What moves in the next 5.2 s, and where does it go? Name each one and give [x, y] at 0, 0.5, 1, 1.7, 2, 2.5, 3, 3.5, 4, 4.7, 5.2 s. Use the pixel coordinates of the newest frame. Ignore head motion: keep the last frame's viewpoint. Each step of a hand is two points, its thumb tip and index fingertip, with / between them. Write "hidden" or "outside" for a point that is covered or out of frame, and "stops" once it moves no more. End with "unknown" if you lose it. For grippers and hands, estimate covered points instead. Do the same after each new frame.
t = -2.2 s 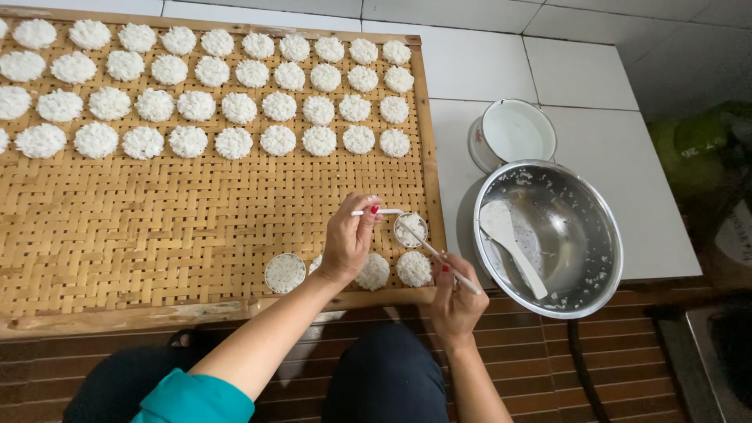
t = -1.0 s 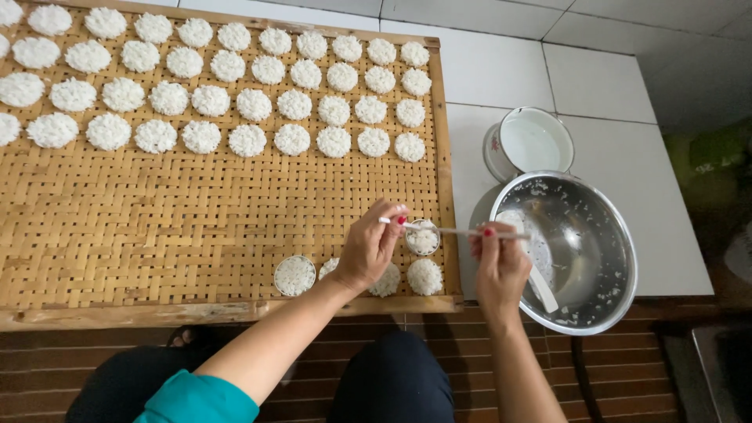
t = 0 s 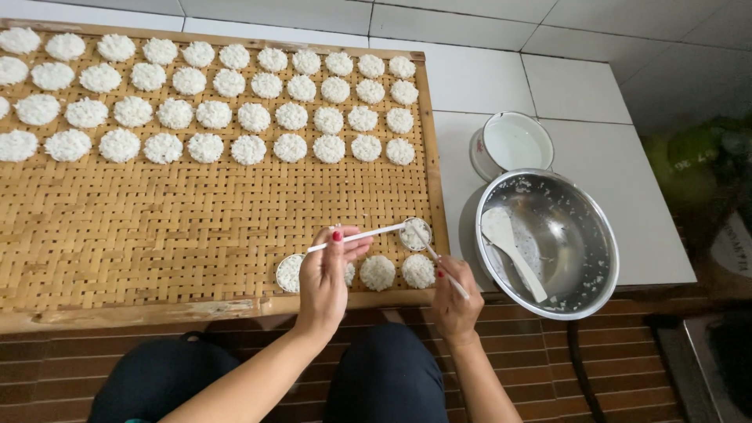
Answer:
white chopstick: [439, 261] [438, 275] [444, 280] [434, 273] [443, 271] [449, 264] [443, 260] [438, 260] [444, 261] [433, 259] [446, 277]
right hand: [441, 267]/[435, 258] [439, 282]/[436, 272] [443, 285]/[442, 274] [434, 280]/[428, 272] [445, 276]/[438, 267] [451, 272]/[444, 262] [444, 267]/[437, 258] [441, 267]/[434, 258] [443, 265]/[436, 256] [435, 265]/[427, 259] [450, 283]/[442, 274]

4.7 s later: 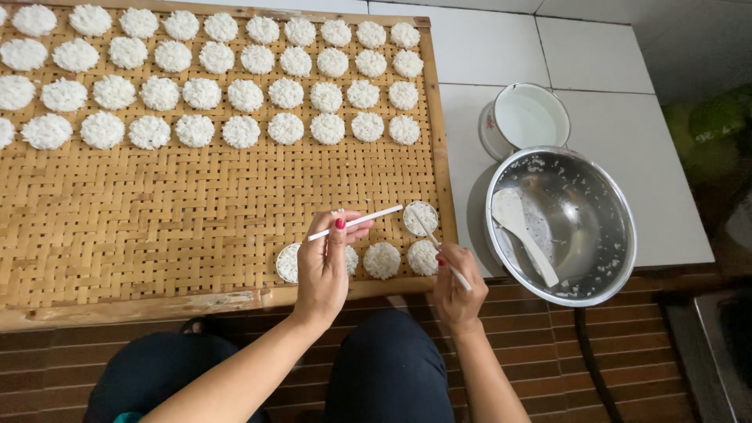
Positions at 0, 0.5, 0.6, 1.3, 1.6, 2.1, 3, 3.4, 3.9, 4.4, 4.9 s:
white chopstick: [441, 249] [454, 268] [451, 269] [448, 268] [448, 257] [437, 249] [465, 266] [457, 263] stops
left hand: [340, 220]/[361, 215] [339, 220]/[360, 216] [340, 220]/[361, 216] [338, 220]/[359, 214] [336, 220]/[358, 212] [335, 220]/[358, 212] [331, 220]/[354, 213] [331, 221]/[355, 213] [333, 221]/[357, 213] [334, 221]/[358, 212] [322, 215]/[348, 208]
right hand: [442, 256]/[434, 249] [458, 275]/[450, 265] [455, 274]/[447, 265] [445, 269]/[437, 260] [451, 265]/[443, 254] [437, 251]/[429, 243] [467, 267]/[456, 261] [460, 266]/[449, 261] [457, 269]/[449, 263] [461, 265]/[454, 259] [459, 264]/[452, 257]

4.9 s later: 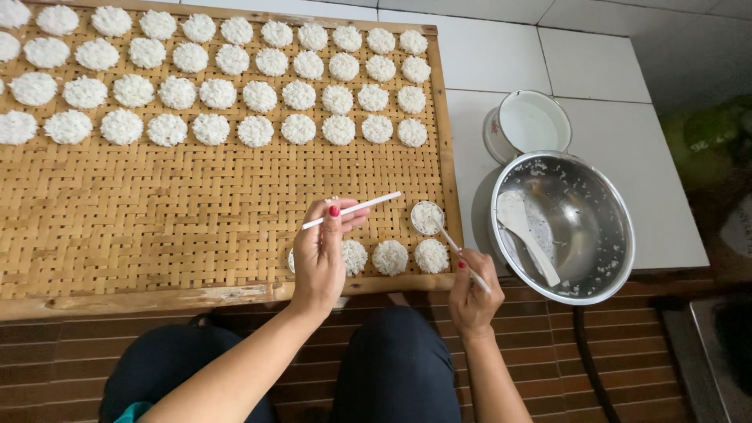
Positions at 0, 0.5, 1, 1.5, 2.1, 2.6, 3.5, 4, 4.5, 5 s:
white chopstick: [351, 210] [352, 204] [354, 201] [363, 205] [359, 201] [390, 212] [360, 197] [359, 224] [367, 279] [359, 279]
white chopstick: [462, 257] [424, 221] [419, 219] [431, 222] [430, 215] [474, 243] [567, 235] [570, 234] [426, 274] [480, 248]
white plastic rice paddle: [524, 235] [524, 235] [524, 235] [524, 235] [524, 235] [524, 235] [526, 229] [553, 199] [398, 220] [396, 241]
left hand: [333, 208]/[358, 202] [347, 194]/[359, 197] [351, 196]/[359, 197] [361, 199]/[369, 200] [356, 197]/[365, 198] [389, 213]/[400, 209] [356, 207]/[376, 196] [352, 204]/[370, 211] [407, 238]/[399, 257] [393, 253]/[400, 249]
right hand: [463, 259]/[456, 252] [428, 219]/[420, 217] [423, 217]/[414, 216] [439, 223]/[429, 220] [442, 214]/[429, 213] [488, 247]/[477, 242] [530, 249]/[542, 242] [552, 238]/[569, 232] [391, 271]/[402, 241] [473, 294]/[467, 267]

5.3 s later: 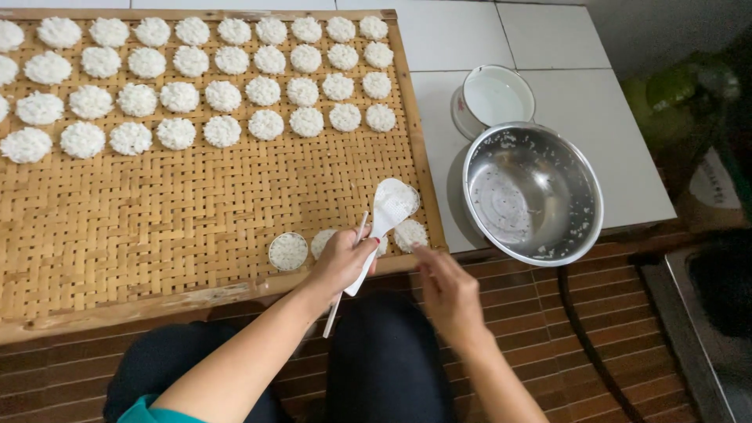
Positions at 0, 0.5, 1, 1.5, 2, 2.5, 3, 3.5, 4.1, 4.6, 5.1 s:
white chopstick: [345, 275] [351, 273] [351, 268] [338, 259] [357, 260] [326, 236] [283, 189] [336, 200] [336, 197] stops
white chopstick: [430, 224] [403, 222] [413, 224] [424, 217] [394, 201] [535, 194] [465, 206] [385, 221] [386, 215] [382, 222] [390, 219]
white plastic rice paddle: [381, 229] [382, 232] [378, 222] [359, 209] [379, 195] [516, 204] [502, 201] stops
left hand: [383, 242]/[386, 254] [385, 246]/[383, 274] [375, 235]/[379, 265] [358, 214]/[361, 214] [370, 210]/[384, 217] [321, 184]/[353, 183] [266, 160]/[290, 151] [334, 192]/[343, 195] [332, 189]/[342, 196] [339, 194]/[348, 196] [337, 187]/[346, 190]
right hand: [422, 264]/[411, 247] [416, 247]/[408, 232] [424, 247]/[416, 232] [432, 243]/[427, 226] [371, 246]/[386, 235] [519, 223]/[525, 215] [496, 222]/[490, 195] [426, 224]/[406, 221] [420, 219]/[400, 215] [412, 230]/[394, 222] [423, 237]/[406, 224]

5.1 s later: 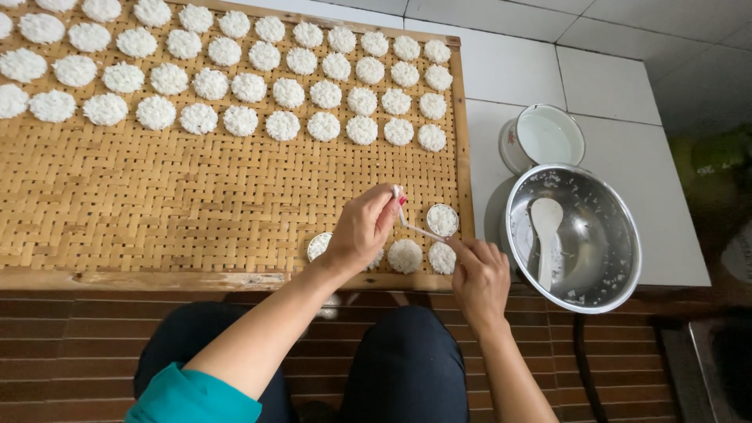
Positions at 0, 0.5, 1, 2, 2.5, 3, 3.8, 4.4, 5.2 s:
white chopstick: [399, 206] [395, 204] [417, 205] [388, 229] [359, 191] [351, 207] [350, 206] [352, 206] [359, 213]
white chopstick: [432, 236] [420, 238] [456, 239] [481, 243] [471, 256] [476, 261] [473, 268] [477, 270] [479, 262]
left hand: [397, 198]/[404, 202] [395, 199]/[400, 205] [411, 201]/[419, 202] [374, 198]/[362, 185] [378, 222]/[398, 204] [376, 197]/[400, 214] [374, 201]/[390, 212] [374, 200]/[390, 214] [375, 212]/[388, 215]
right hand: [462, 259]/[447, 244] [449, 251]/[433, 242] [479, 273]/[472, 251] [479, 249]/[479, 237] [471, 263]/[468, 255] [474, 263]/[470, 255] [473, 273]/[470, 264] [479, 275]/[473, 267] [480, 272]/[477, 261]

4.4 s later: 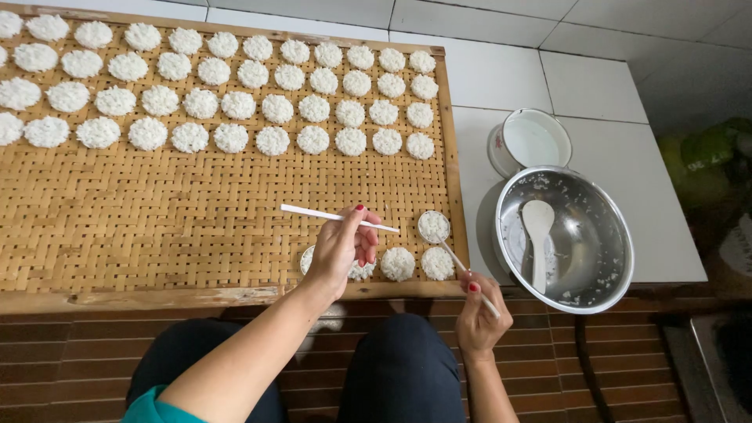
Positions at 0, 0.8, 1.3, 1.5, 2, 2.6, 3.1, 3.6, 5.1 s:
white chopstick: [341, 219] [348, 225] [391, 262] [397, 266] [386, 257] [382, 253] [380, 253] [374, 247] [370, 246]
white chopstick: [469, 277] [470, 270] [443, 236] [433, 237] [446, 218] [456, 224] [466, 222] [476, 266] [466, 264]
left hand: [362, 211]/[379, 225] [364, 224]/[377, 226] [403, 257]/[418, 245] [408, 256]/[413, 249] [396, 248]/[413, 240] [394, 238]/[400, 237] [393, 238]/[399, 238] [386, 234]/[386, 222] [381, 235]/[383, 226]
right hand: [471, 282]/[465, 274] [471, 279]/[467, 268] [438, 271]/[433, 248] [416, 266]/[423, 246] [434, 232]/[438, 233] [454, 229]/[448, 226] [460, 230]/[458, 227] [479, 272]/[476, 263] [466, 268]/[457, 264]

